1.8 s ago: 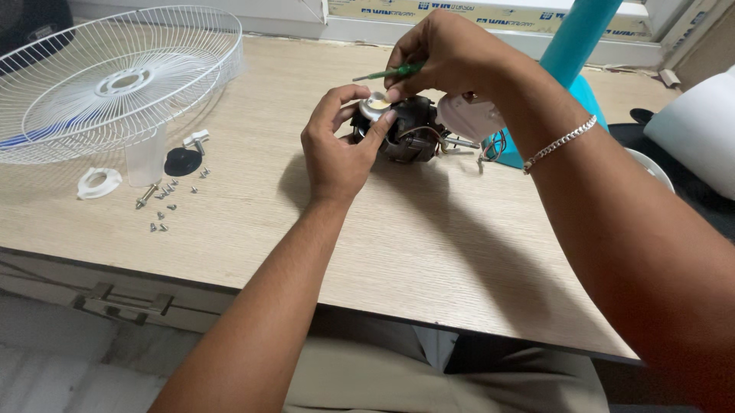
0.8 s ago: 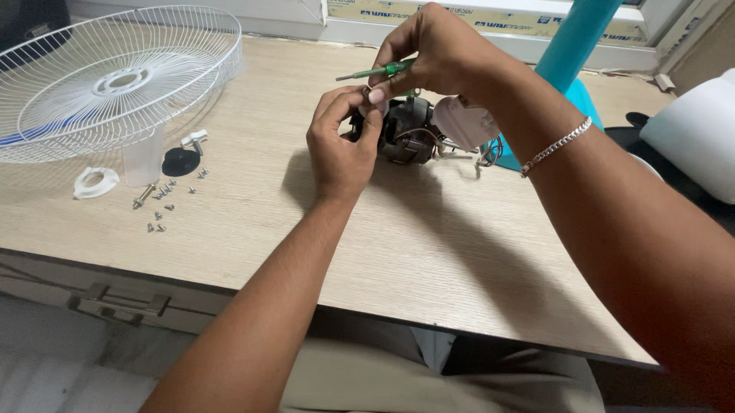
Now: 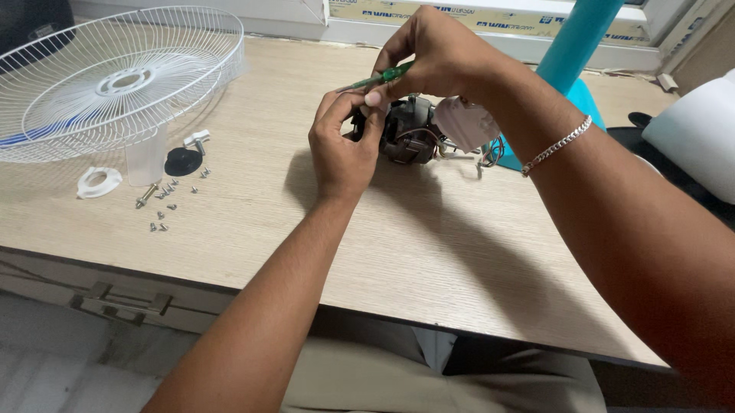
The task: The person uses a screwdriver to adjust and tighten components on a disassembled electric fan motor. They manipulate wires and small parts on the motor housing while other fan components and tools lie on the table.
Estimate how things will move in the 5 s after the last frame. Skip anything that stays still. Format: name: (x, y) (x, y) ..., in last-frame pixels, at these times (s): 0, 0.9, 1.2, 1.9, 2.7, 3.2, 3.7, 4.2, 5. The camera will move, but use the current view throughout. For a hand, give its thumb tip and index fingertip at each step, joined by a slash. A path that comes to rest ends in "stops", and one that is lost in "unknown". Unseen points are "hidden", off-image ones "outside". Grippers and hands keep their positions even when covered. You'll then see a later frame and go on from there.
left hand: (381, 104)/(374, 102) (381, 104)/(374, 101) (380, 106)/(375, 101) (393, 127)/(353, 103) (393, 122)/(358, 93) (392, 119)/(348, 88) (394, 120)/(348, 86) (392, 120)/(364, 106) (380, 103)/(370, 94)
right hand: (373, 103)/(379, 87) (377, 102)/(384, 85) (377, 102)/(384, 85) (375, 91)/(377, 76) (382, 104)/(381, 90) (382, 104)/(381, 87) (380, 104)/(382, 86) (378, 100)/(387, 79) (375, 95)/(394, 81)

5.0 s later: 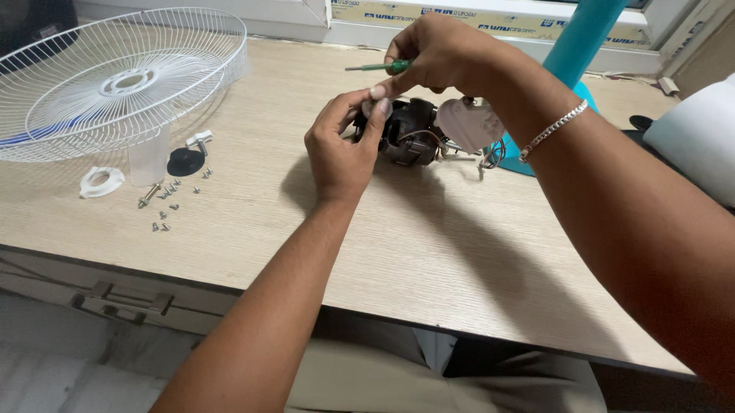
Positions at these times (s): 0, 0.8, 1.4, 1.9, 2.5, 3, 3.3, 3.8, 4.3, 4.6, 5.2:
green screwdriver: (392, 67) (424, 31) (414, 51) (408, 52) (405, 49) (400, 55) (397, 55) (402, 59) (400, 54) stops
right hand: (379, 97)/(397, 83) (431, 33)/(434, 31) (404, 52)/(422, 12) (398, 56)/(414, 25) (401, 48)/(395, 29) (393, 23)/(389, 12) (399, 43)/(391, 25) (394, 33)/(398, 21) (393, 33)/(397, 18) (398, 31)/(389, 14) (391, 37)/(389, 5)

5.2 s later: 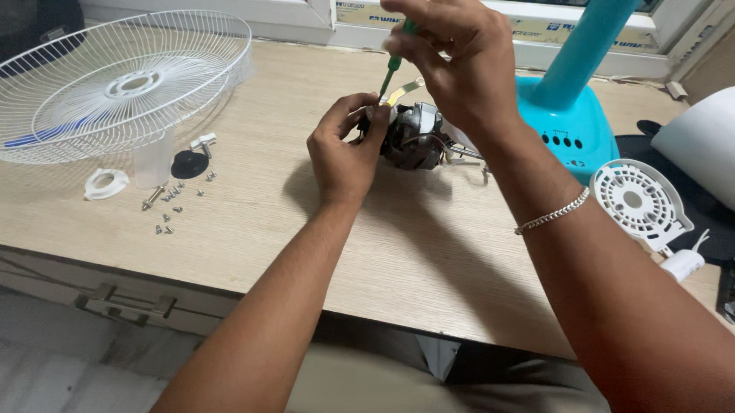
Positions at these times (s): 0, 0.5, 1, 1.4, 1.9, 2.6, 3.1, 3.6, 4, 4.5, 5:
green screwdriver: (397, 56) (397, 57) (389, 53) (392, 51) (405, 52) (393, 51) (443, 43) (472, 37) (466, 49) (458, 65) (471, 57)
curved metal link arm: (401, 92) (403, 97) (400, 99) (398, 103) (400, 103) (400, 103) (400, 100) (400, 100) (401, 102) (402, 105) (404, 108)
left hand: (383, 110)/(376, 100) (384, 108)/(377, 99) (396, 120)/(376, 99) stops
right hand: (393, 40)/(391, 9) (379, 41)/(393, 24) (384, 44)/(378, 15) (382, 46)/(381, 25) (380, 50)/(399, 18) (381, 36)/(380, 22) (449, 2)/(459, 1) (462, 32)/(471, 16) (430, 60)/(430, 73) (421, 94)/(432, 88) (423, 72)/(432, 82)

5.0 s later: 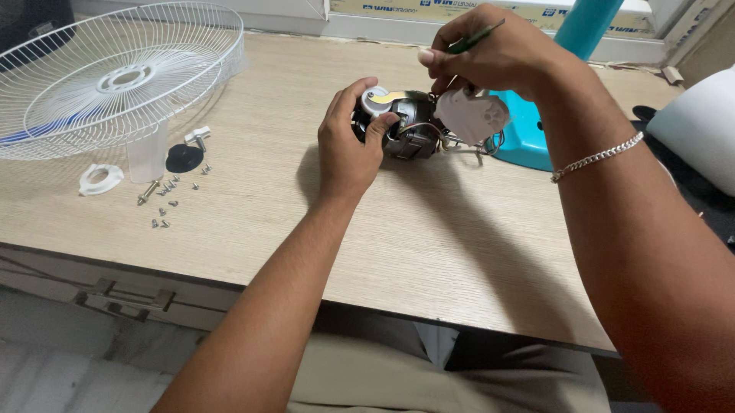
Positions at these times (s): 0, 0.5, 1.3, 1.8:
green screwdriver: (469, 42) (467, 41) (428, 65) (424, 70)
right hand: (421, 59)/(429, 69) (422, 58)/(429, 68) (413, 119)/(412, 93) (412, 117)/(421, 91)

